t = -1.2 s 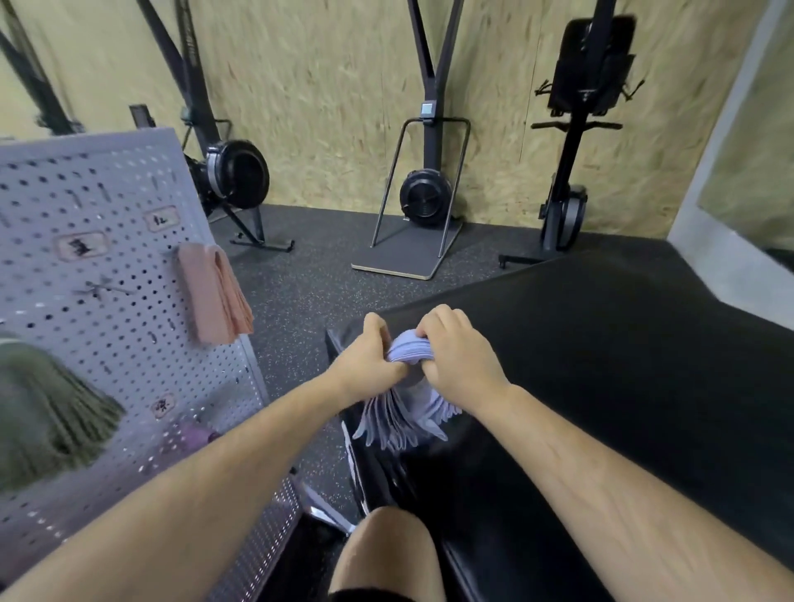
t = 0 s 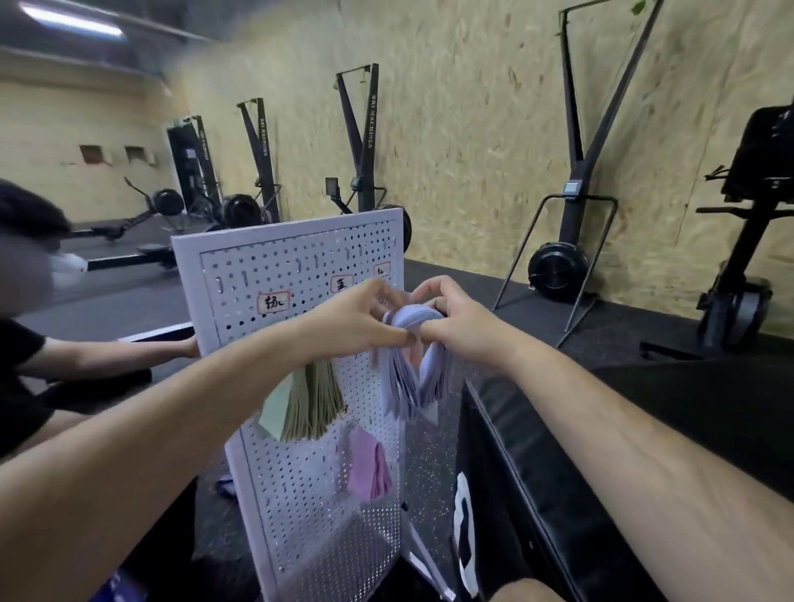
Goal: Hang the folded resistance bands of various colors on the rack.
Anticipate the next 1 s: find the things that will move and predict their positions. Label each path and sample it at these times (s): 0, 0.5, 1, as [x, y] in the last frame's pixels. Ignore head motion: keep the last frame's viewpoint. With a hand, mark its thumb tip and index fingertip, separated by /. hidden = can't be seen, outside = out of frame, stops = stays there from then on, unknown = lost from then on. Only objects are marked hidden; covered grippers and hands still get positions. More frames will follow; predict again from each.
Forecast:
bundle of folded lavender resistance bands: [413, 357] [373, 321] [363, 336]
left hand: [418, 341]/[405, 308] [375, 302]/[370, 278] [371, 311]/[367, 294]
right hand: [423, 333]/[415, 304] [395, 289]/[377, 281] [387, 319]/[373, 304]

